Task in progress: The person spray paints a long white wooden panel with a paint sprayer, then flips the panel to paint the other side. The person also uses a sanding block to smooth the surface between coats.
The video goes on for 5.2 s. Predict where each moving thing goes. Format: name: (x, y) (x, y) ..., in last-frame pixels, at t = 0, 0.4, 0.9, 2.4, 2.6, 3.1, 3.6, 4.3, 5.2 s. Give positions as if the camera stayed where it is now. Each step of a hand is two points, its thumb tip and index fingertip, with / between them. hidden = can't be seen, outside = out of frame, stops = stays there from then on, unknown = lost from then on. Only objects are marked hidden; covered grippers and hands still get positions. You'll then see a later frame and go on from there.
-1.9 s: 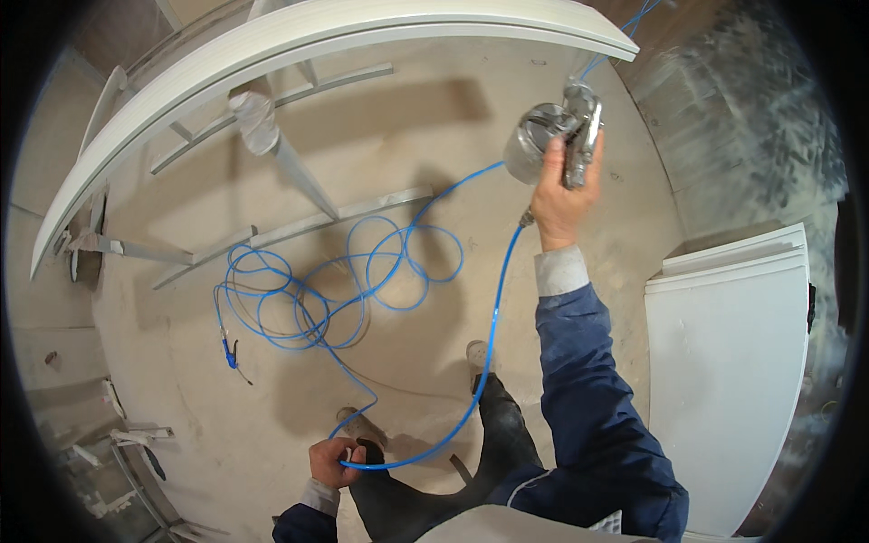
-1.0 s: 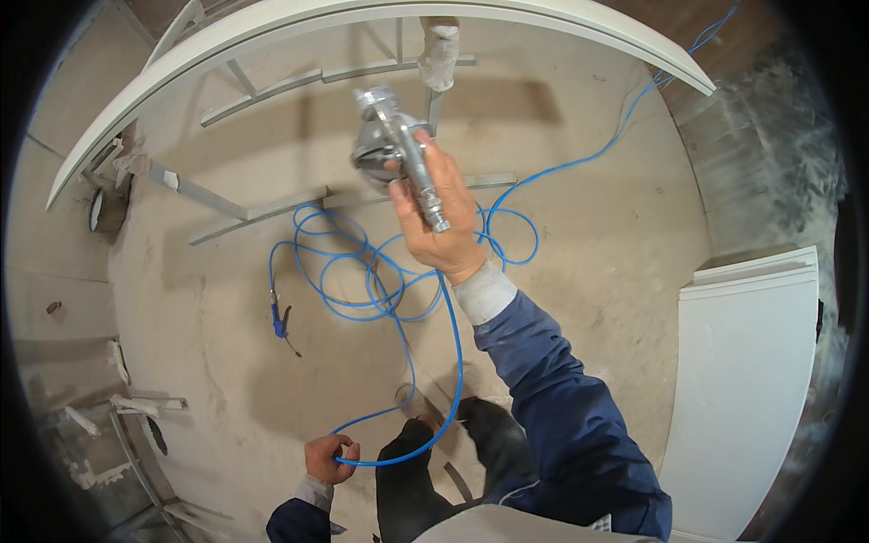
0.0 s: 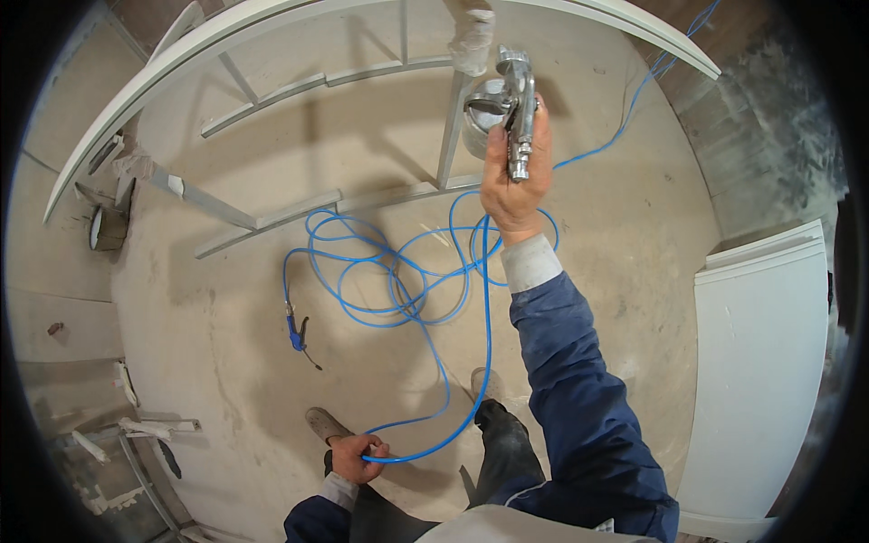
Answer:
metal paint spray gun: (504, 109) (355, 128) (196, 174) (206, 170) (157, 193) (101, 224) (73, 242) (51, 257) (47, 270)
blue air hose: (459, 432) (429, 433) (397, 436) (363, 454) (352, 447) (336, 442) (324, 430) (288, 394) (267, 378)
left hand: (386, 447)/(379, 448) (335, 447)/(331, 450) (283, 452)/(280, 454) (242, 444)/(240, 443) (229, 434)/(227, 433) (207, 431)/(207, 431) (190, 429)/(190, 430) (156, 411)/(155, 414) (143, 402)/(142, 405)
right hand: (496, 131)/(536, 99) (356, 152)/(379, 111) (206, 191)/(196, 156) (207, 184)/(212, 148) (165, 205)/(153, 178) (111, 232)/(93, 215) (81, 247)/(65, 233) (56, 258)/(44, 249) (51, 272)/(41, 263)

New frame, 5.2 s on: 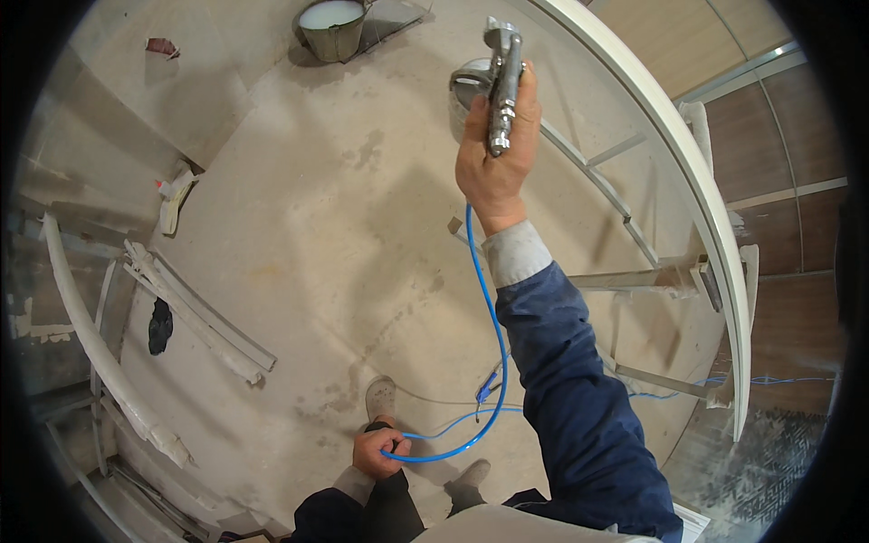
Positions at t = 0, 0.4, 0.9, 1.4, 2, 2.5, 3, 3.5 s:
metal paint spray gun: (492, 87) (576, 163) (689, 289) (712, 363) (712, 418) (709, 471) (626, 486) (564, 473)
blue air hose: (483, 432) (485, 438) (484, 462) (481, 483) (482, 500) (524, 527) (581, 424) (581, 424)
left hand: (406, 443)/(399, 444) (414, 451)/(406, 452) (441, 469)/(434, 471) (468, 487)/(461, 488) (503, 503)/(497, 502) (552, 530)/(554, 522) (492, 527)/(496, 505) (447, 528)/(430, 515)
right hand: (482, 103)/(524, 63) (538, 154)/(592, 129) (641, 257)/(687, 249) (683, 344)/(714, 344) (700, 414)/(717, 418) (709, 473)/(713, 473) (636, 492)/(635, 492) (560, 484)/(564, 484)

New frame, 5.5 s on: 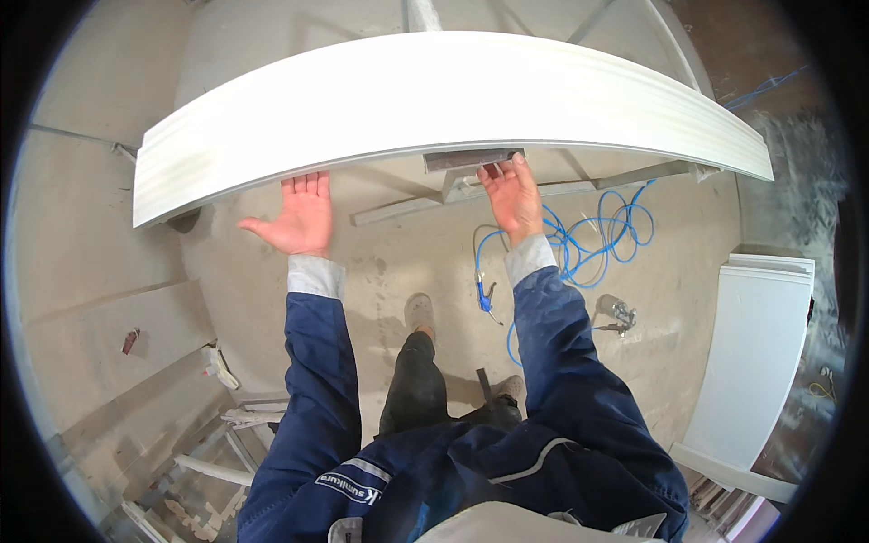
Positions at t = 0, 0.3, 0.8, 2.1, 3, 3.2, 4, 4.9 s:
metal paint spray gun: (618, 315) (618, 315) (618, 315) (618, 315) (582, 349) (551, 355) (434, 337) (647, 209)
blue air hose: (587, 244) (587, 244) (587, 244) (587, 244) (587, 244) (587, 244) (587, 244) (464, 407)
dark sanding block: (472, 160) (470, 169) (443, 305) (445, 230) stops
left hand: (232, 226)/(292, 158) (226, 223)/(290, 154) (239, 227)/(300, 169) (481, 468)/(457, 467) (613, 366)/(590, 364) (606, 391)/(585, 383) (472, 517)/(463, 493) (356, 406)/(347, 410)
right hand: (521, 156)/(506, 152) (515, 169)/(505, 162) (447, 293)/(461, 290) (612, 350)/(614, 353) (610, 371)/(612, 371) (589, 395)/(593, 391) (484, 492)/(480, 474) (671, 244)/(677, 232)

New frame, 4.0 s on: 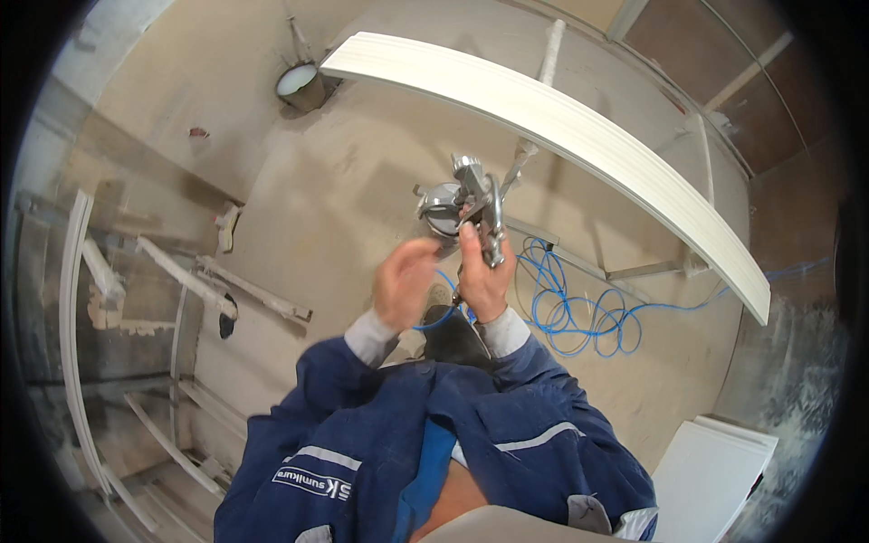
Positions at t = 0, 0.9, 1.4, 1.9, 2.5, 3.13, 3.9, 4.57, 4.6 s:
metal paint spray gun: (462, 206) (634, 237) (501, 169) (390, 115) (409, 130) (546, 212) (564, 241) (462, 173) (457, 170)
blue air hose: (434, 323) (445, 281) (348, 266) (320, 271) (321, 278) (361, 267) (385, 290) (346, 284) (344, 284)
left hand: (437, 263)/(436, 258) (369, 233)/(356, 238) (304, 204)/(293, 211) (279, 219)/(282, 225) (279, 228)/(281, 236) (322, 206)/(328, 207) (344, 214)/(354, 212) (304, 221)/(307, 224) (302, 221)/(306, 224)
right hand: (465, 230)/(472, 212) (624, 174)/(631, 176) (453, 91)/(459, 97) (333, 60)/(345, 56) (358, 69)/(368, 69) (525, 134)/(531, 140) (550, 165)/(555, 170) (416, 100)/(429, 98) (411, 98)/(422, 97)

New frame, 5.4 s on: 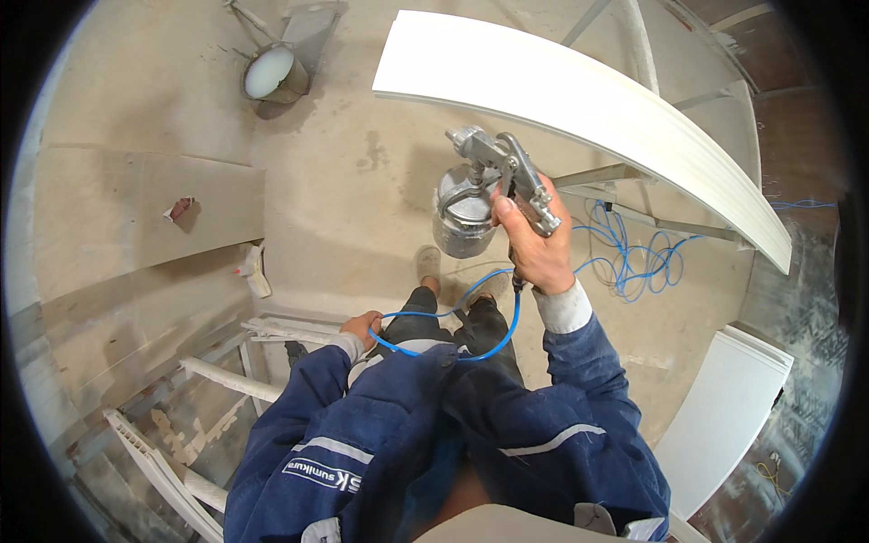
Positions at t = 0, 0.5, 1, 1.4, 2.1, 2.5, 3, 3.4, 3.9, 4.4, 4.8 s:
metal paint spray gun: (486, 187) (623, 244) (706, 304) (682, 292) (497, 192) (592, 179) (741, 304) (762, 305) (760, 267) (770, 268) (781, 281)
blue air hose: (462, 358) (485, 369) (541, 374) (531, 386) (477, 363) (490, 359) (599, 370) (652, 374) (622, 348) (664, 338) (709, 338)
left hand: (378, 321)/(378, 318) (409, 320)/(408, 315) (475, 318)/(481, 309) (469, 322)/(474, 314) (398, 315)/(400, 311) (414, 304)/(415, 298) (549, 316)/(554, 308) (622, 315)/(626, 309) (580, 299)/(578, 294) (633, 298)/(631, 291) (694, 311)/(691, 309)
right hand: (502, 202)/(506, 175) (637, 251)/(640, 246) (715, 307)/(720, 307) (692, 296)/(694, 295) (507, 206)/(512, 176) (602, 186)/(608, 170) (747, 303)/(749, 300) (769, 302)/(768, 301) (769, 274)/(761, 265) (775, 269)/(773, 270) (785, 282)/(785, 283)

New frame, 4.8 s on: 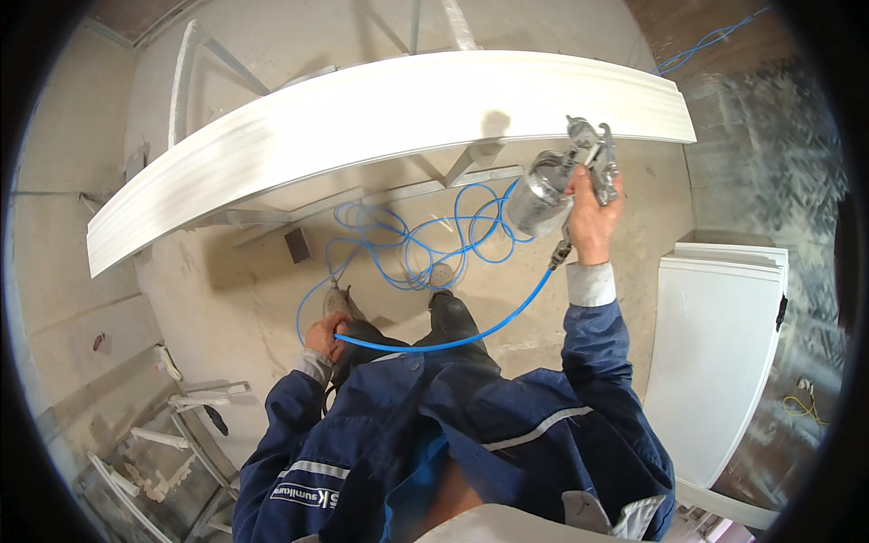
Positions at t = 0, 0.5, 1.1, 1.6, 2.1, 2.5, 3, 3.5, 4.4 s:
metal paint spray gun: (563, 174) (605, 185) (374, 225) (219, 277) (355, 242) (534, 234) (568, 246) (396, 270) (250, 308)
blue air hose: (448, 345) (479, 342) (397, 385) (368, 403) (400, 395) (445, 391) (460, 397) (409, 413) (374, 426)
left hand: (340, 325)/(347, 320) (369, 327)/(375, 325) (303, 378)/(309, 375) (298, 408)/(305, 404) (313, 400)/(320, 396) (344, 380)/(350, 375) (359, 381)/(363, 375) (316, 398)/(321, 393) (298, 414)/(304, 410)
right hand: (580, 168)/(584, 171) (611, 180)/(618, 178) (375, 224)/(385, 207) (221, 282)/(224, 261) (352, 245)/(363, 225) (543, 231)/(553, 221) (577, 240)/(586, 233) (398, 270)/(407, 253) (248, 309)/(254, 291)

